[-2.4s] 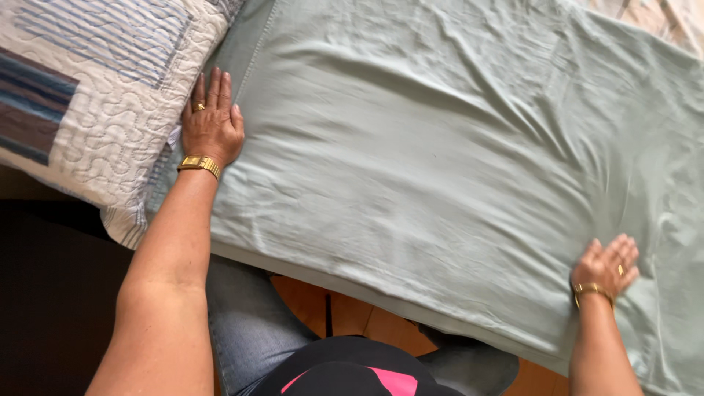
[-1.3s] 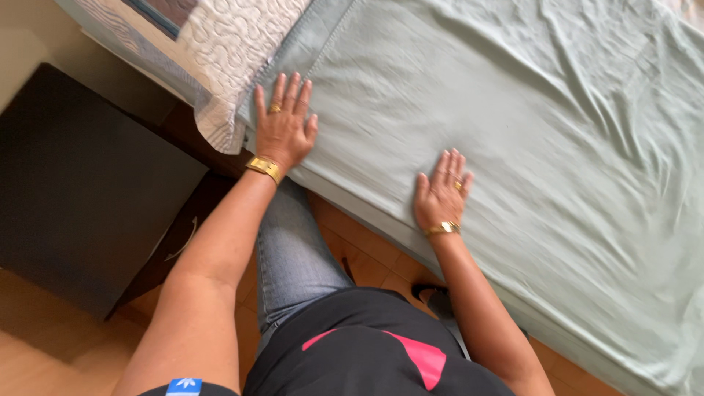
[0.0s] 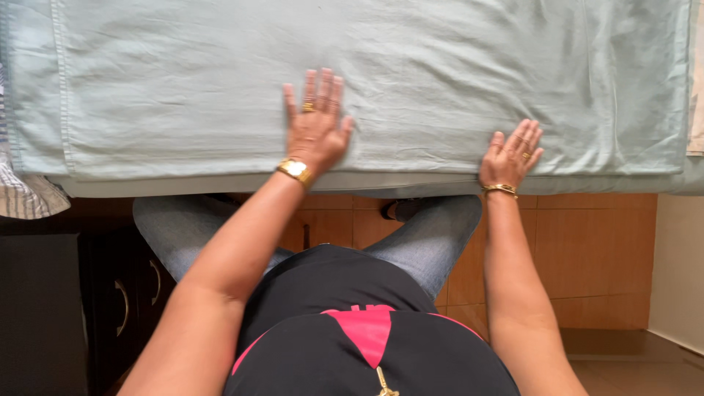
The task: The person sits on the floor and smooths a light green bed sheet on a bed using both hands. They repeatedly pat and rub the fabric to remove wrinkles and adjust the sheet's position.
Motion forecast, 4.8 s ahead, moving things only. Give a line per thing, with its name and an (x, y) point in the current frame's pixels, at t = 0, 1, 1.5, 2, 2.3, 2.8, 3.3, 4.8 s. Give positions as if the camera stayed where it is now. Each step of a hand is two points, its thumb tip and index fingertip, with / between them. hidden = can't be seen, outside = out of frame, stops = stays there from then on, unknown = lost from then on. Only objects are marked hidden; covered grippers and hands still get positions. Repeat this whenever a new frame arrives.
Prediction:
light green bed sheet: (368, 66) (369, 54) (380, 61) (383, 46) (383, 25) outside (349, 4) (338, 6)
left hand: (351, 123)/(339, 79) (248, 99)/(212, 62) (391, 157)/(393, 116) (299, 176)/(294, 134) (321, 134)/(317, 94) (323, 36)/outside outside (96, 152)/(45, 144)
right hand: (501, 135)/(532, 120) (337, 130)/(349, 93) (497, 112)/(525, 89) (423, 129)/(450, 105) (318, 111)/(331, 74) (317, 18)/outside outside (270, 94)/(276, 50)

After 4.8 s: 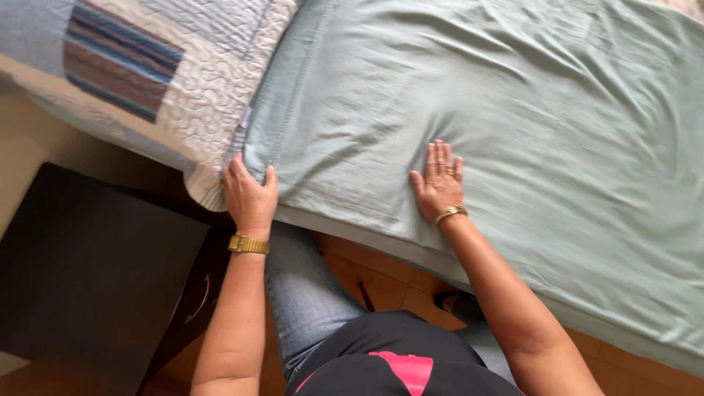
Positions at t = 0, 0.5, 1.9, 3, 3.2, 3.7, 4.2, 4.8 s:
light green bed sheet: (506, 137) (482, 136) (514, 196) (555, 177) (534, 177) (547, 179) (576, 169) (571, 181)
left hand: (271, 177)/(243, 161) (258, 173)/(250, 168) (261, 169)/(252, 170) (656, 321)/(680, 293) (681, 327)/outside outside (584, 278)/(597, 242) outside
right hand: (412, 176)/(432, 147) (254, 200)/(251, 162) (537, 243)/(567, 226) outside outside outside (606, 266)/(645, 251) outside

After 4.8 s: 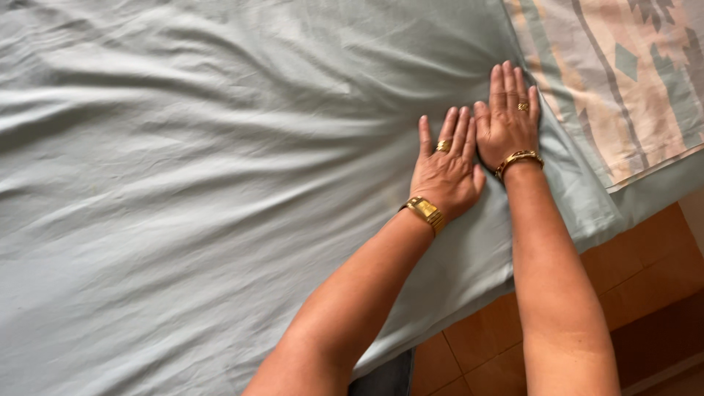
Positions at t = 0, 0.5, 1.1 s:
light green bed sheet: (264, 171) (250, 180) (184, 200)
left hand: (482, 174)/(474, 121) (404, 155)/(390, 102) (77, 177)/(36, 136)
right hand: (476, 110)/(495, 70) (510, 95)/(539, 55) (378, 107)/(412, 64)

